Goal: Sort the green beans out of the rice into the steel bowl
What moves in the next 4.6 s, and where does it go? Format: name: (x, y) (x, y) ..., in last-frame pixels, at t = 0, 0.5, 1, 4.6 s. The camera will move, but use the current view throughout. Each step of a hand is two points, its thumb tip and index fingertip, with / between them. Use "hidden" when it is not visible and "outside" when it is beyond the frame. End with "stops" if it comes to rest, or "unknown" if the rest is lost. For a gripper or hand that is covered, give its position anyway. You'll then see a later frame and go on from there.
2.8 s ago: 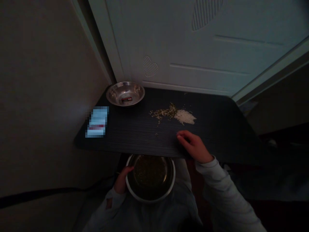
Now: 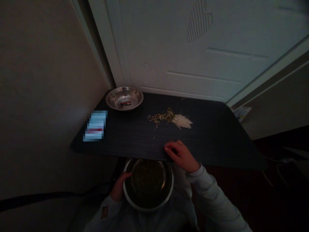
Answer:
clear plastic scraper card: (158, 148) (158, 148) (160, 140) (181, 126)
left hand: (133, 172)/(133, 175) (134, 172)/(133, 175) (133, 172)/(134, 176) (137, 177)/(139, 179)
right hand: (165, 148)/(164, 151) (165, 146)/(164, 146) (167, 139)/(165, 139) (189, 128)/(185, 126)

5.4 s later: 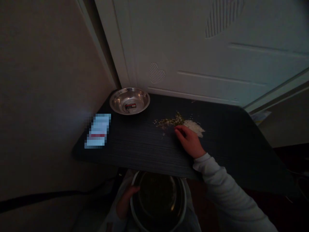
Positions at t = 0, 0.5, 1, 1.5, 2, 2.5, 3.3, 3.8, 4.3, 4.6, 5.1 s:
clear plastic scraper card: (169, 131) (166, 135) (163, 139) (167, 139) (168, 139) (167, 141) (168, 142) (167, 141) (164, 150) (165, 157) (171, 141)
left hand: (141, 186)/(141, 190) (143, 185)/(145, 179) unknown
right hand: (175, 131)/(173, 130) (173, 135)/(171, 133) (171, 139)/(168, 137) (176, 138)/(173, 138) (176, 138)/(173, 139) (176, 139)/(173, 139) (177, 142)/(175, 143) (176, 140)/(174, 141) (171, 153)/(171, 153) (171, 164)/(173, 164) (180, 142)/(179, 145)

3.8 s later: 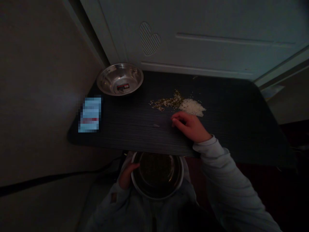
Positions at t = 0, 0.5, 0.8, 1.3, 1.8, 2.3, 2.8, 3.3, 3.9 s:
steel bowl of green beans: (157, 172) (158, 172) (158, 172) (158, 172) (157, 172) (156, 171) (156, 171) (154, 173) (151, 174)
clear plastic scraper card: (164, 122) (161, 131) (162, 138) (167, 121) (169, 121) (164, 132) (163, 137) (166, 119) (173, 123)
right hand: (173, 121)/(171, 122) (167, 133)/(168, 134) (168, 144)/(170, 144) (177, 122)/(176, 125) (178, 123)/(178, 125) (171, 132)/(173, 134) (170, 140)/(172, 141) (172, 121)/(175, 124) (178, 125)/(181, 129)

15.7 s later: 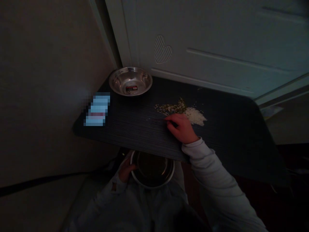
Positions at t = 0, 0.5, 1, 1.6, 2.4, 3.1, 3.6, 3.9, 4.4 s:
clear plastic scraper card: (161, 120) (154, 134) (151, 155) (150, 162) (152, 149) (176, 112) (174, 116) (171, 119) (172, 118)
right hand: (168, 123)/(163, 122) (164, 136)/(159, 134) (163, 159)/(156, 155) (162, 165)/(155, 161) (162, 150)/(159, 145) (182, 115)/(181, 113) (181, 118)/(179, 115) (179, 121)/(177, 119) (179, 121)/(178, 120)

